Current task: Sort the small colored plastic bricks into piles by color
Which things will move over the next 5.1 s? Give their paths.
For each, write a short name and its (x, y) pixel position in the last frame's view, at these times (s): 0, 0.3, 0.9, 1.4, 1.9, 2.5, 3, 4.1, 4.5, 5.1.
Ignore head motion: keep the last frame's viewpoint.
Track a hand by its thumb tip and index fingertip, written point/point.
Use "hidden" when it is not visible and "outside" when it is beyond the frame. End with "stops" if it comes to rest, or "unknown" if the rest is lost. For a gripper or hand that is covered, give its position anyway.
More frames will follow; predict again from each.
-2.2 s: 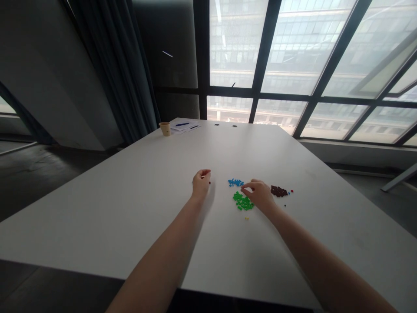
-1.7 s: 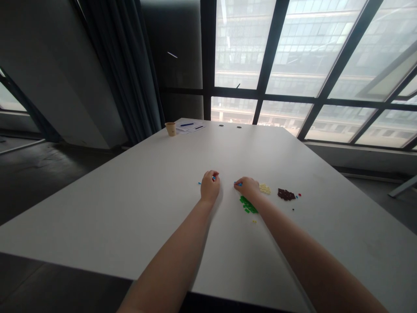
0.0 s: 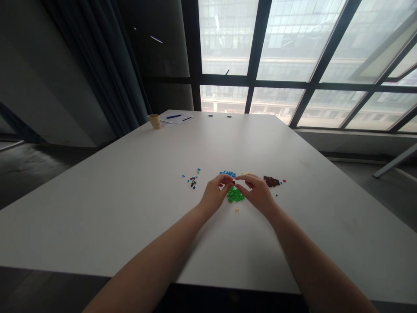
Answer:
small dark brown brick: (233, 183) (233, 183) (235, 185) (281, 186) (279, 185) (278, 182) hidden hidden hidden hidden
small blue brick: (197, 173) (197, 173) (197, 173) (197, 173) hidden hidden (228, 178) (234, 184) (235, 185) (236, 179)
left hand: (234, 184)/(234, 182) (233, 183)/(233, 181) (232, 185)/(232, 182) (227, 180)/(226, 176) (199, 164)/(199, 160) (196, 177)/(197, 178) (229, 179)/(230, 179) (234, 185)/(234, 185) (234, 186)/(235, 187) (198, 171)/(201, 166)
right hand: (237, 185)/(235, 180) (237, 185)/(234, 181) (235, 187)/(234, 185) (282, 189)/(283, 188) (281, 186)/(283, 186) (278, 179)/(280, 181) (244, 180)/(242, 178) (239, 186)/(237, 185) (238, 186)/(237, 186) (238, 181)/(236, 180)

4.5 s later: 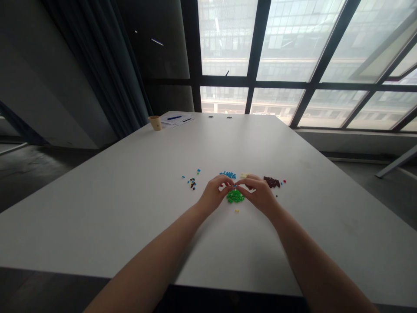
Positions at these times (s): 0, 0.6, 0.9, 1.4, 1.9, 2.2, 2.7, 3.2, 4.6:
small blue brick: (235, 186) (236, 179) (229, 176) hidden hidden hidden hidden hidden hidden
small blue brick: (199, 170) (199, 170) (203, 172) (210, 174) (218, 177) (232, 184) (234, 186) (232, 184) hidden
left hand: (234, 187)/(234, 187) (198, 172)/(201, 167) (200, 175)/(204, 173) (199, 174)/(205, 173) (220, 178)/(219, 174) (232, 186)/(233, 182) (233, 187)/(234, 183) (230, 182)/(235, 186) (209, 171)/(207, 171)
right hand: (237, 187)/(236, 187) (238, 181)/(236, 181) (231, 179)/(230, 179) (237, 170)/(236, 171) (240, 182)/(237, 180) (234, 190)/(231, 183) (234, 188)/(233, 187) (233, 189)/(232, 181) (247, 166)/(246, 165)

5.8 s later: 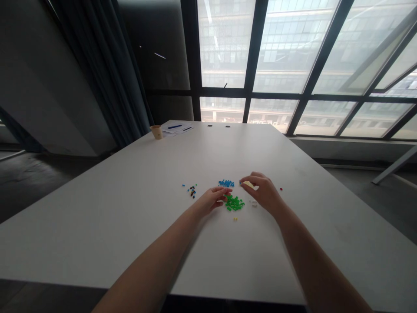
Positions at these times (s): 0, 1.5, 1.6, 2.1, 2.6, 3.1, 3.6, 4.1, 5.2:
small blue brick: (231, 191) (229, 189) (229, 191) (222, 181) (221, 183) hidden hidden hidden hidden
left hand: (229, 190)/(231, 192) (226, 187)/(228, 190) (228, 189)/(230, 191) (197, 176)/(200, 176) (192, 180)/(196, 179) (197, 185)/(199, 185) (198, 184)/(199, 185) (199, 183)/(200, 184) (229, 189)/(228, 188)
right hand: (243, 184)/(240, 183) (232, 192)/(229, 187) (231, 193)/(227, 189) (224, 183)/(222, 182) (223, 182)/(220, 182) (238, 186)/(230, 183) (223, 187)/(219, 186) (221, 188)/(219, 188) (242, 186)/(235, 182)

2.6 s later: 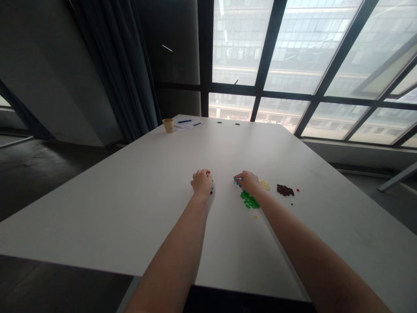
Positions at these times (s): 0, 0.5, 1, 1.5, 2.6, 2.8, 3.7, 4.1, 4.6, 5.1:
small yellow brick: hidden hidden hidden hidden (251, 188) (252, 189) (252, 193) (251, 193) (259, 186) (256, 195)
left hand: (208, 175)/(211, 174) (212, 180)/(213, 181) (213, 179)/(214, 181) (214, 179)/(215, 180) (251, 186)/(249, 185) (253, 189)/(251, 186) (253, 189)/(254, 193) (249, 187)/(252, 190) (239, 178)/(239, 176) (220, 176)/(222, 174)
right hand: (238, 179)/(235, 179) (254, 184)/(245, 180) (238, 184)/(233, 182) (236, 184)/(234, 185) (263, 184)/(256, 180) (262, 185)/(255, 181) (253, 192)/(250, 191) (255, 193)/(252, 188) (262, 188)/(258, 187) (262, 196)/(256, 196)

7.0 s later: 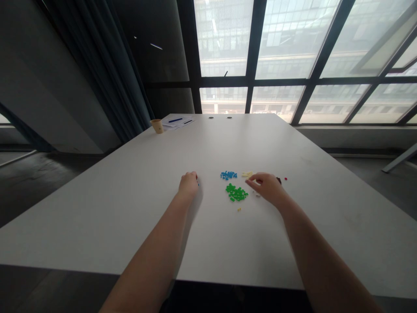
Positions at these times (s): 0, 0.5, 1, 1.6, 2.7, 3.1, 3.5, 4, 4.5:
small dark red brick: hidden hidden (202, 175) (233, 184) (282, 176) hidden hidden hidden hidden
left hand: (194, 181)/(197, 180) (196, 180)/(198, 182) (205, 177)/(206, 177) (234, 189)/(231, 185) (223, 173)/(223, 173) (220, 173)/(220, 172) (192, 182)/(195, 181) (203, 181)/(202, 181) (226, 183)/(228, 183)
right hand: (247, 181)/(248, 184) (286, 162)/(284, 163) (221, 208)/(218, 211) (238, 184)/(233, 180) (281, 177)/(282, 174) unknown

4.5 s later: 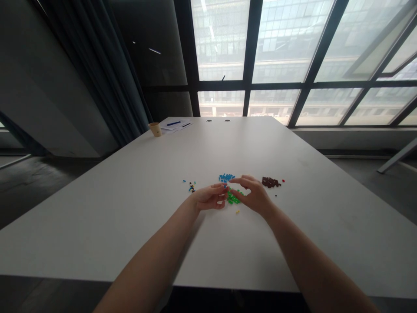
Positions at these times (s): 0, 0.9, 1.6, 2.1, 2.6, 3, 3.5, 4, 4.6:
small blue brick: (227, 187) (236, 182) (234, 175) hidden hidden hidden hidden hidden hidden
small blue brick: (184, 181) (184, 181) hidden hidden (207, 180) (232, 185) (235, 188) (235, 186) (239, 183)
left hand: (225, 187)/(226, 186) (216, 179)/(216, 178) (189, 184)/(194, 181) (188, 185)/(192, 184) (207, 181)/(207, 180) (234, 188)/(230, 185) (236, 189)/(233, 187) (234, 189)/(234, 186) (217, 180)/(217, 175)
right hand: (233, 189)/(230, 183) (237, 184)/(235, 183) (237, 174)/(235, 174) (244, 174)/(240, 173) (255, 179)/(252, 179) (239, 188)/(235, 184) (238, 188)/(237, 189) (238, 188)/(236, 187) (242, 184)/(240, 185)

